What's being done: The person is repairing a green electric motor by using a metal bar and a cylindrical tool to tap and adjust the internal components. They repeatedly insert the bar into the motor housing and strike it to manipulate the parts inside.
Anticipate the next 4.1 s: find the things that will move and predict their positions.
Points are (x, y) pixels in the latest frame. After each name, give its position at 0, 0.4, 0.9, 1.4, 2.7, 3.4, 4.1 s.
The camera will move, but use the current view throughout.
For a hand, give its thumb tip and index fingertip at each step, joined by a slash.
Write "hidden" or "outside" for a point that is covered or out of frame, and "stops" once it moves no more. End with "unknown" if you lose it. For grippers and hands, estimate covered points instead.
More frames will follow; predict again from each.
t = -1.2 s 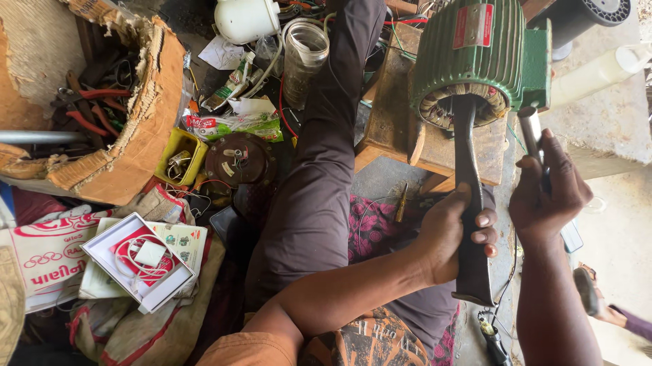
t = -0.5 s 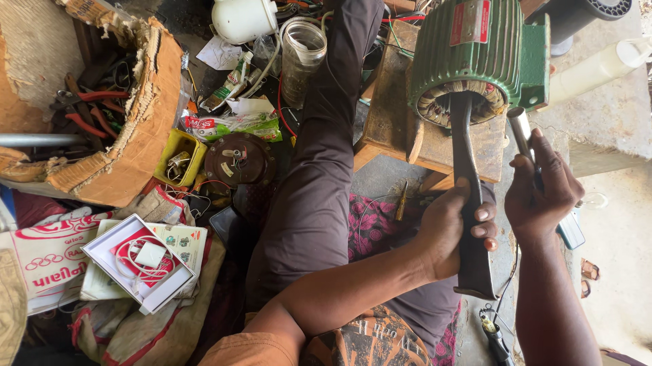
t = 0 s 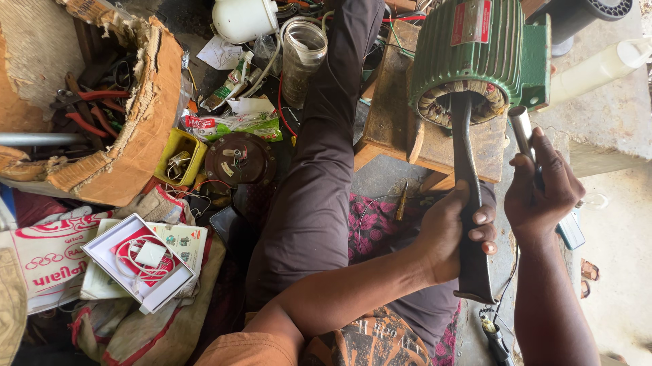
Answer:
shiny steel cylindrical rod: (530, 156) (530, 155) (532, 159) (514, 149) (506, 147) (508, 145) (526, 142)
left hand: (459, 179)/(476, 201) (459, 181)/(474, 205) (457, 184)/(473, 207) (461, 182)/(478, 205) (472, 178)/(485, 193) (467, 178)/(486, 197) (460, 175)/(474, 196)
right hand: (522, 155)/(539, 132) (521, 152)/(540, 138) (524, 161)/(541, 139) (512, 151)/(516, 131) (505, 151)/(501, 144) (508, 150)/(495, 133) (517, 134)/(523, 117)

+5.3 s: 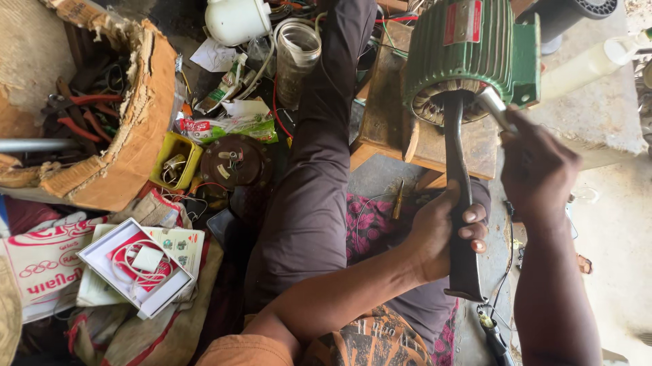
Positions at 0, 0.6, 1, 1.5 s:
shiny steel cylindrical rod: (514, 132) (542, 132) (519, 152) (496, 153)
left hand: (452, 180)/(467, 202) (458, 188)/(472, 209) (451, 191)/(466, 210) (462, 192)/(476, 210)
right hand: (513, 136)/(510, 113) (546, 139)/(554, 118) (518, 161)/(526, 140) (493, 158)/(494, 137)

